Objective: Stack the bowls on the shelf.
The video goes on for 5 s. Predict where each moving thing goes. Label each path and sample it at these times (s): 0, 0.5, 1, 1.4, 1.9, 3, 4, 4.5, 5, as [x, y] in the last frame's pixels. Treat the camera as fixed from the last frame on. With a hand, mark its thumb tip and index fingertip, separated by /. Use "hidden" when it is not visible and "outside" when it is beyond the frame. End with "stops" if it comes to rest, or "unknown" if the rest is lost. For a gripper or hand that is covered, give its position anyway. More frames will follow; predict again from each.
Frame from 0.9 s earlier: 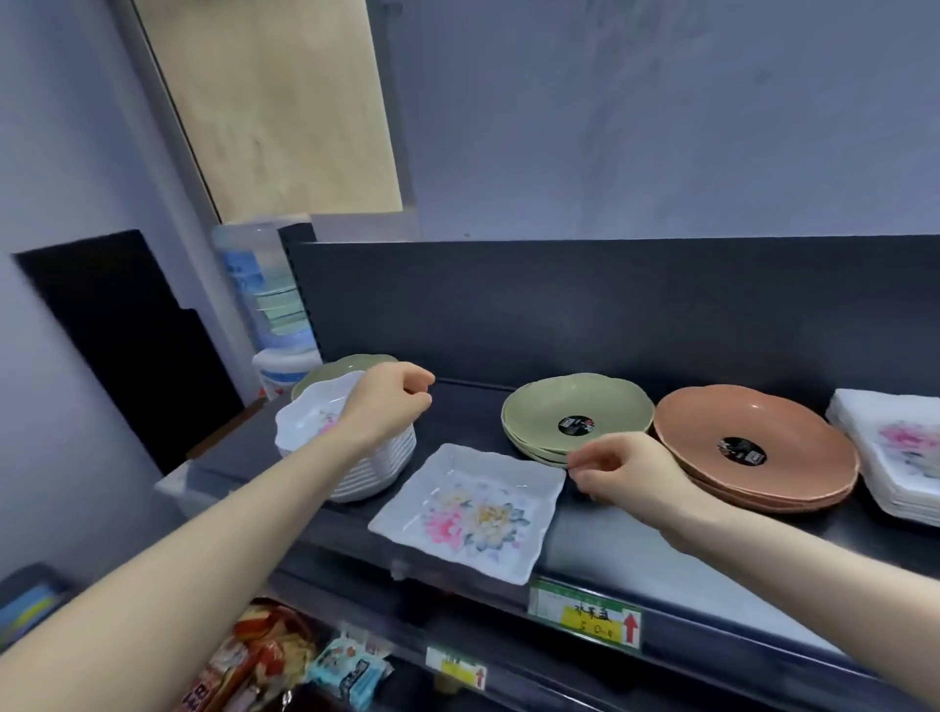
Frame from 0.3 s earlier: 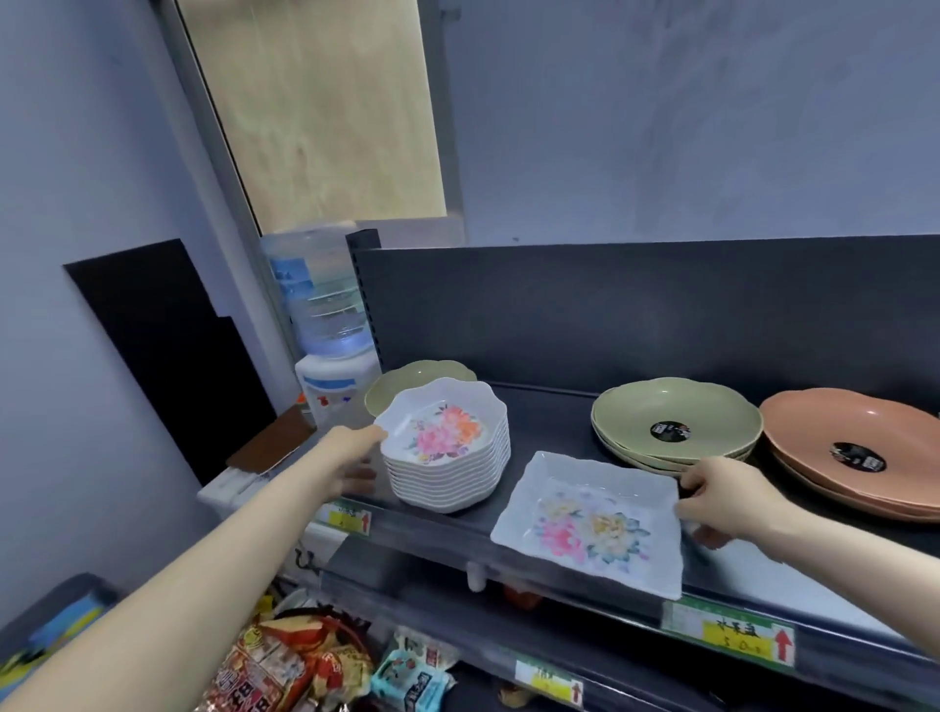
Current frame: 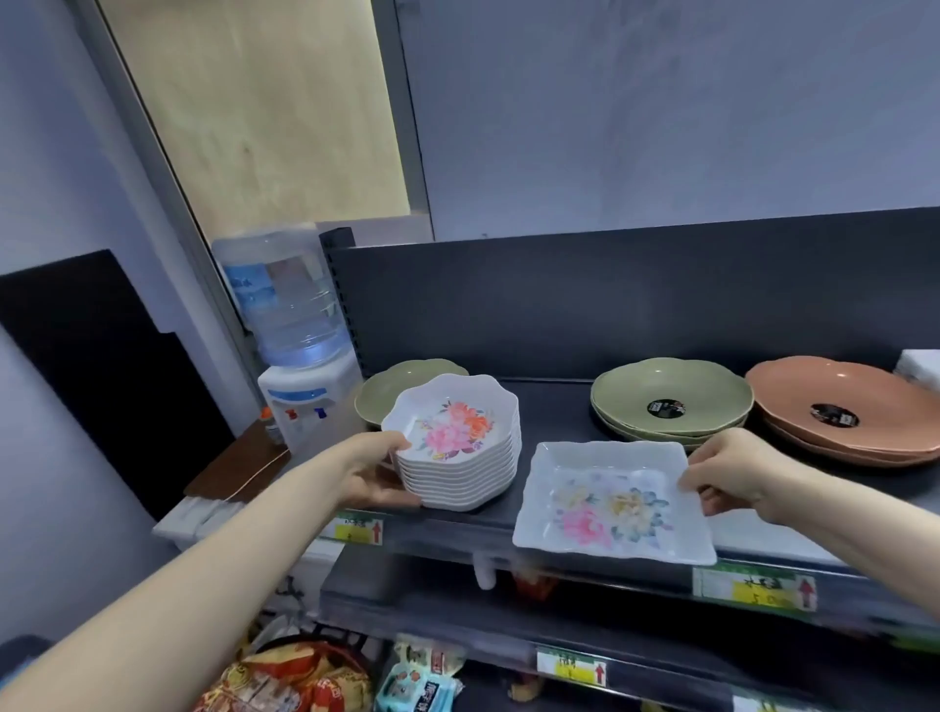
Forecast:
white square floral dish: [613, 504] [685, 448] [796, 465] outside outside hidden hidden outside outside
stack of white scalloped floral bowls: [454, 440] [525, 388] [535, 368] stops
green scalloped shallow bowl: [399, 385] [399, 385] [399, 385] [399, 385] [399, 385] [399, 385] [398, 404] [622, 362] [664, 381]
left hand: [410, 458]/[414, 464] [504, 400]/[500, 394] [673, 415]/[676, 425] [934, 409]/[930, 389] outside [406, 417]/[414, 399] [333, 409]/[344, 405] [561, 378]/[574, 368] [660, 394]/[654, 392]
right hand: [697, 500]/[702, 491] [780, 455]/[777, 453] [911, 471]/[902, 469] outside outside [617, 424]/[591, 406] [449, 426]/[439, 415] [711, 365]/[700, 367] outside/[938, 400]

